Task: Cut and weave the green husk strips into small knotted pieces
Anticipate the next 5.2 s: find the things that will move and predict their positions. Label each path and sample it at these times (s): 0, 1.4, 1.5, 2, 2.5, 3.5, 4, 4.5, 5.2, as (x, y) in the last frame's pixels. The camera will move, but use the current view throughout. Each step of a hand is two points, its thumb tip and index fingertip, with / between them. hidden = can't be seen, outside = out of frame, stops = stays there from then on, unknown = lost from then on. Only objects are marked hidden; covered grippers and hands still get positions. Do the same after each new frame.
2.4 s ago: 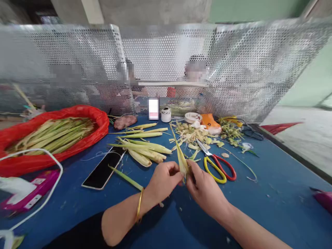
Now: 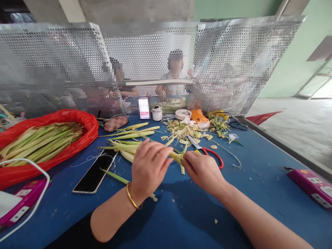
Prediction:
pale green corn husk: (175, 157) (167, 131) (169, 132) (175, 139) (165, 133) (161, 130) (164, 132) (177, 139) (171, 145)
scissors with red and yellow handles: (205, 151) (206, 158) (204, 159) (201, 159) (202, 153) (205, 181) (207, 165) (209, 153) (207, 152)
left hand: (171, 158)/(171, 150) (166, 136)/(167, 140) (169, 137)/(169, 141) (177, 144)/(178, 147) (169, 133)/(168, 137) (156, 129)/(152, 123) (158, 132)/(154, 129) (174, 142)/(175, 138) (169, 150)/(170, 152)
right hand: (184, 160)/(187, 168) (193, 160)/(193, 146) (192, 161)/(192, 148) (188, 160)/(188, 155) (192, 155)/(188, 147) (195, 198)/(189, 181) unknown

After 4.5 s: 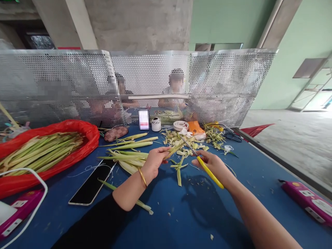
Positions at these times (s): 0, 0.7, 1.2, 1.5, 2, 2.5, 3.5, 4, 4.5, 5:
pale green corn husk: (174, 150) (168, 156) (168, 165) (172, 165) (169, 172) (166, 159) (169, 158) (170, 159) stops
scissors with red and yellow handles: (203, 165) (203, 164) (192, 168) stops
left hand: (171, 153)/(172, 149) (166, 161)/(167, 162) (166, 165)/(166, 172) (170, 166)/(171, 170) (171, 164)/(169, 169) (169, 164)/(166, 171) (172, 164)/(172, 170) (171, 164)/(171, 168) (172, 165)/(171, 170) (152, 156)/(151, 160)
right hand: (190, 161)/(192, 159) (200, 159)/(200, 158) (164, 163)/(166, 163) (171, 159)/(175, 166) (168, 164)/(175, 172) (165, 172)/(168, 173) (167, 168)/(171, 172) (169, 168)/(168, 169) (167, 167)/(170, 173) (176, 167)/(184, 176)

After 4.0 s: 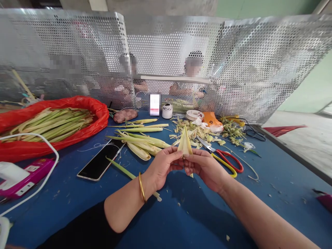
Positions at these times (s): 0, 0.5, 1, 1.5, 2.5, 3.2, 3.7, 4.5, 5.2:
pale green corn husk: (185, 145) (186, 145) (189, 146) (208, 125) (180, 144) (182, 147) (183, 150) (186, 150) (189, 142)
narrow green husk strip: hidden hidden (166, 145) (173, 127) hidden hidden hidden hidden hidden
left hand: (186, 151)/(185, 155) (187, 152)/(184, 157) (163, 140)/(162, 144) (172, 129)/(167, 135) (182, 150)/(175, 146) (186, 155)/(184, 142) (186, 151)/(185, 146) (186, 153)/(188, 146) (189, 152)/(184, 152)
right hand: (184, 155)/(182, 156) (183, 153)/(184, 161) (194, 154)/(204, 166) (203, 134)/(207, 145) (186, 153)/(190, 166) (192, 152)/(186, 147) (188, 154)/(185, 156) (189, 152)/(191, 155) (189, 151)/(196, 148)

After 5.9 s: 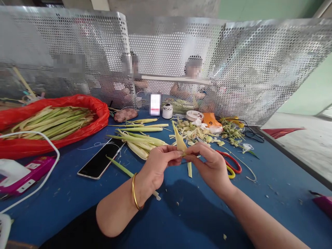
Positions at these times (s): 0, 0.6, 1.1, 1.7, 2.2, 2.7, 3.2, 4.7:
pale green corn husk: (180, 142) (181, 144) (184, 143) (188, 146) (183, 144) (185, 144) (186, 147) (184, 148)
left hand: (185, 153)/(180, 153) (187, 154)/(184, 153) (188, 154)/(186, 153) (189, 156)/(190, 154) (183, 151)/(184, 156) (186, 152)/(185, 155) (187, 155)/(187, 160) (185, 153)/(185, 154)
right hand: (187, 154)/(186, 157) (191, 154)/(188, 156) (189, 153)/(189, 157) (190, 152)/(193, 147) (189, 154)/(187, 156) (189, 153)/(190, 157) (188, 151)/(194, 149) (188, 153)/(188, 156)

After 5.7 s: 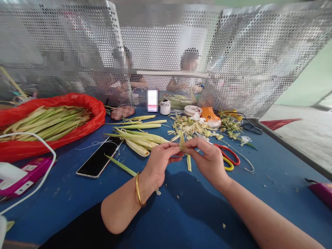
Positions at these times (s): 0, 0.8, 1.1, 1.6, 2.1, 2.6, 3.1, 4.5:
pale green corn husk: (182, 143) (186, 145) (183, 143) (181, 147) (178, 149) (181, 146) (185, 146) (183, 149)
right hand: (187, 148)/(184, 150) (187, 147)/(190, 140) (186, 147)/(187, 143) (187, 148)/(184, 150) (184, 151)/(182, 154) (184, 151)/(184, 152) (186, 149)/(187, 148) (189, 147)/(186, 151)

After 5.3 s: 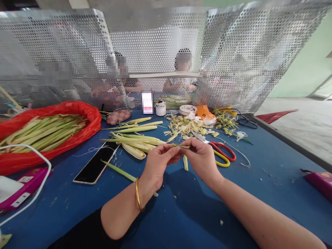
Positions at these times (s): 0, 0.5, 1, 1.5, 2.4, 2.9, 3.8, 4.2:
pale green corn husk: (180, 147) (176, 149) (177, 148) (174, 146) (178, 150) (176, 148) (176, 148) (172, 145)
scissors with red and yellow handles: (218, 151) (218, 151) (218, 151) (218, 151) (218, 151) (218, 151) (218, 151) (209, 147)
left hand: (181, 147)/(177, 150) (179, 150)/(181, 148) (179, 149)/(179, 149) (174, 148)/(174, 147) (177, 148)/(177, 148) (174, 148)/(174, 153) (175, 148)/(175, 148) (170, 145)/(171, 147)
right hand: (179, 148)/(180, 150) (180, 148)/(177, 152) (182, 145)/(180, 148) (176, 153)/(174, 151) (183, 147)/(176, 151) (179, 148)/(177, 154) (184, 143)/(183, 150) (221, 155)/(215, 148)

